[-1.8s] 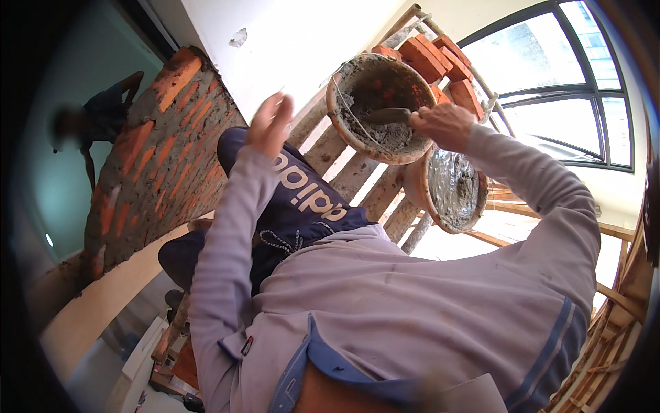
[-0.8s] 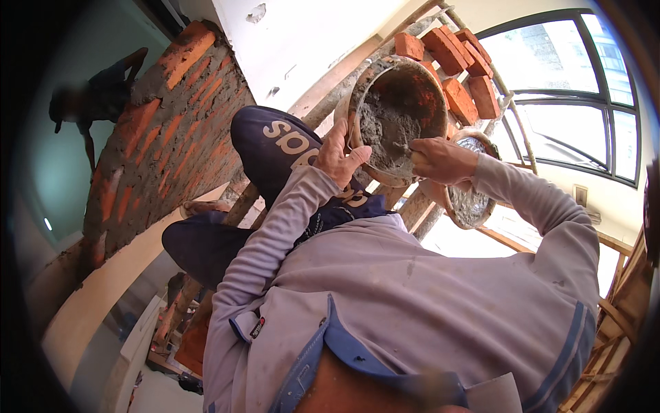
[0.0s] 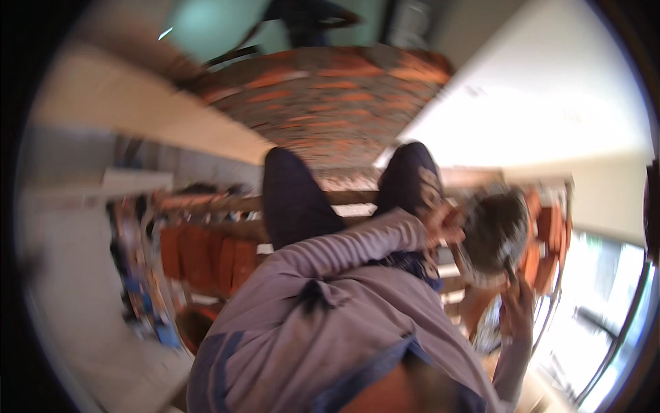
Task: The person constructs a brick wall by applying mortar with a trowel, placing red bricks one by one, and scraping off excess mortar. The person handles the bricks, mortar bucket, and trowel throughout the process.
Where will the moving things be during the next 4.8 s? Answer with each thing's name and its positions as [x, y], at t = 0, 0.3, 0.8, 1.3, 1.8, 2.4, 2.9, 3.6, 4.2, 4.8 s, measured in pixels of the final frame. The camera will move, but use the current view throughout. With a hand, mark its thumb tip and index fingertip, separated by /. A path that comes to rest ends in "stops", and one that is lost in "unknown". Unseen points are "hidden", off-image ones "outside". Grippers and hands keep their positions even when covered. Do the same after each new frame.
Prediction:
trowel with wooden handle: [500, 246] [415, 117] [200, 88] [208, 87] [427, 65] [488, 226] [496, 259] [476, 270] [512, 237] [254, 64]
left hand: [458, 237]/[455, 218] [368, 170]/[378, 170] [383, 187]/[389, 185] [395, 196]/[398, 191] [402, 195]/[409, 190] [464, 205]/[466, 190] [488, 224]/[490, 201] [474, 227]/[477, 206] [435, 197]/[441, 192] [388, 192]/[391, 183]
right hand: [506, 290]/[508, 276] [455, 178]/[451, 157] [229, 97]/[223, 89] [240, 81]/[247, 80] [488, 124]/[493, 104] [506, 246]/[508, 242] [500, 284]/[502, 283] [475, 291]/[471, 298] [515, 279]/[513, 273] [297, 77]/[300, 73]

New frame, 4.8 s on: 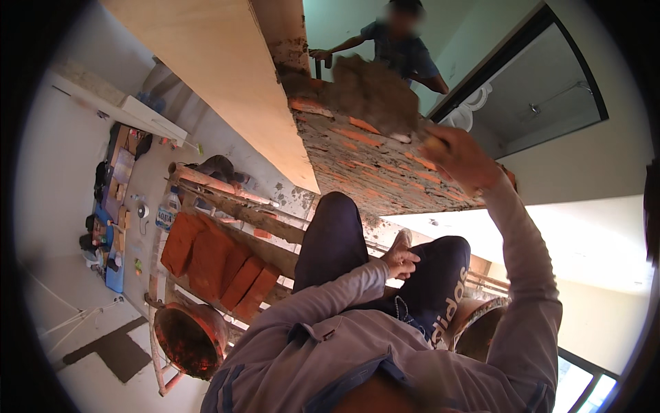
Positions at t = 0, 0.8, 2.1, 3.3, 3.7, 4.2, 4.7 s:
trowel with wooden handle: [390, 106] [331, 103] [432, 152] [471, 355] [468, 339] [455, 356] [479, 351]
orange bucket of thick mortar: [480, 328] hidden hidden [480, 354] [483, 343] [481, 347] [482, 328]
left hand: [415, 268]/[420, 261] [423, 286]/[429, 280] [419, 280]/[424, 274] [494, 350]/[498, 333] [495, 326]/[490, 312] [485, 331]/[475, 321] [485, 297]/[477, 294]
right hand: [426, 153]/[426, 147] [357, 140]/[363, 135] [445, 216]/[448, 206] [466, 376]/[469, 372] [452, 365]/[456, 361] [437, 378]/[438, 376] [452, 384]/[462, 374]

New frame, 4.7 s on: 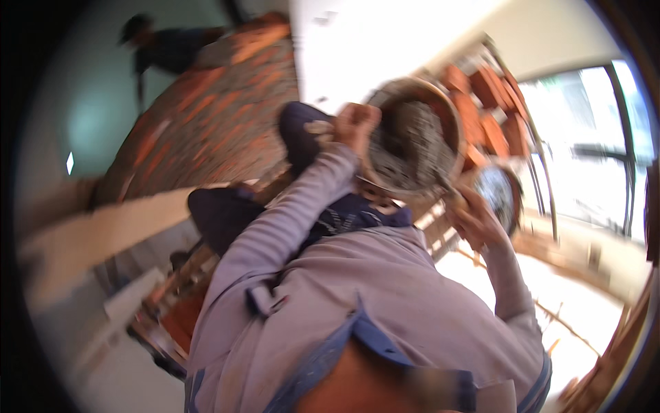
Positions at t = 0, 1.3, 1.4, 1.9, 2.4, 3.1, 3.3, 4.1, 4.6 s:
trowel with wooden handle: [433, 160] [130, 123] [142, 112] [155, 127] [449, 74] [410, 161] [410, 161] hidden hidden
orange bucket of thick mortar: [410, 136] [429, 135] [435, 129] [415, 155] [414, 127] stops
red brick: hidden hidden hidden hidden hidden [191, 312] [178, 313] [95, 172] [90, 195]
left hand: [379, 108]/[371, 115] [394, 141]/[389, 117] [397, 139]/[390, 117] [387, 136]/[383, 114] [353, 169]/[349, 148] [209, 316]/[184, 328] [196, 317]/[165, 321] [166, 227]/[151, 225] [211, 229]/[202, 229]
right hand: [455, 214]/[455, 194] [171, 95]/[153, 100] [195, 76]/[173, 78] [185, 119]/[178, 110] [505, 96]/[490, 79] [458, 129]/[456, 118] [311, 157]/[284, 144] [121, 165]/[99, 149] [110, 193]/[96, 185]

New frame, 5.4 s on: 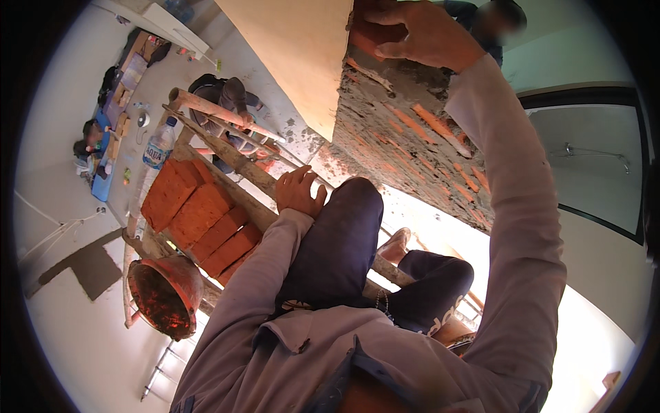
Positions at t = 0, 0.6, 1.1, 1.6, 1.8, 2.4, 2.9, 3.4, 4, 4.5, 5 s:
trowel with wooden handle: hidden hidden hidden hidden hidden hidden hidden [443, 341] [507, 365] outside outside
red brick: [373, 31] [330, 7] [312, 5] [358, 29] [365, 28] [368, 34] [369, 20] stops
left hand: [321, 188]/[315, 176] [311, 191]/[309, 181] [311, 192]/[308, 181] [319, 190]/[315, 180] [321, 187]/[316, 178] [323, 190]/[318, 181] [318, 184]/[315, 174] [376, 71]/[381, 36] [361, 72]/[362, 26] [362, 88]/[362, 33] [366, 89]/[365, 38]
right hand: [384, 50]/[377, 13] [366, 48]/[345, 24] [351, 48]/[342, 38] [378, 37]/[356, 17] [360, 18]/[346, 5] [359, 22]/[323, 2] [472, 42]/[454, 0] [434, 388]/[439, 389] outside [474, 94]/[488, 51] [432, 42]/[412, 7]

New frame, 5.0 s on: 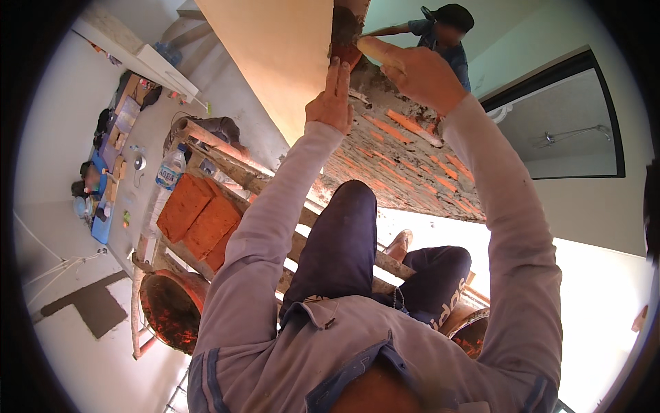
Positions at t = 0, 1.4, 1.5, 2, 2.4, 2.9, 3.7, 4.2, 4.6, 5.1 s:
trowel with wooden handle: [345, 29] [468, 329] [458, 342] [452, 359] [437, 366] [445, 356] [450, 352] [496, 324] [488, 167] [456, 107]
orange bucket of thick mortar: [469, 330] [463, 333] [464, 337] [466, 353] [458, 362] [463, 359] [468, 341] stops
left hand: [348, 106]/[343, 65] [483, 308]/[468, 299] [487, 312]/[472, 305] [494, 339]/[484, 329] [474, 361]/[474, 348] [481, 341]/[471, 337] [477, 307]/[468, 309] [468, 288]/[468, 307] [467, 301]/[465, 313] [467, 297]/[463, 311]
right hand: [391, 58]/[374, 35] [477, 350]/[480, 338] [465, 366]/[468, 354] [445, 397]/[453, 382] [432, 392]/[432, 385] [427, 385]/[433, 371] [427, 394]/[432, 378] [485, 380]/[487, 356] [503, 243]/[503, 214] [494, 170]/[487, 133]

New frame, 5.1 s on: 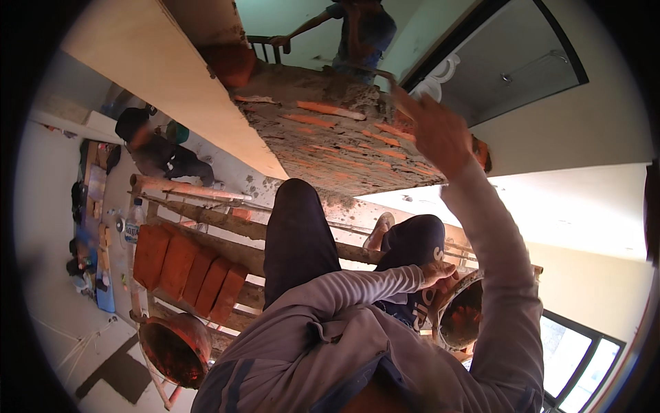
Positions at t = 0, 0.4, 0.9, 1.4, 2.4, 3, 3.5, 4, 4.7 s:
trowel with wooden handle: [361, 72] [426, 121] [394, 130] [524, 287] [454, 314] [450, 317] [454, 320] [487, 296] [445, 131]
orange bucket of thick mortar: [461, 310] [461, 310] [461, 310] [461, 310] [467, 315] [465, 314] [476, 305] [462, 302] [459, 308]
left hand: [453, 264]/[456, 279] [442, 262]/[441, 272] [382, 251]/[386, 250] [441, 274]/[437, 261] [489, 305]/[481, 290] [484, 305]/[476, 292] [483, 288]/[472, 278] [459, 277]/[449, 274] [462, 294]/[456, 279]
right hand: [429, 122]/[403, 86] [457, 164]/[447, 138] [426, 171]/[425, 151] [518, 340]/[526, 324] [457, 344]/[467, 326] [448, 342]/[447, 343] [459, 347]/[450, 343] [491, 341]/[483, 328] [461, 155]/[457, 132]

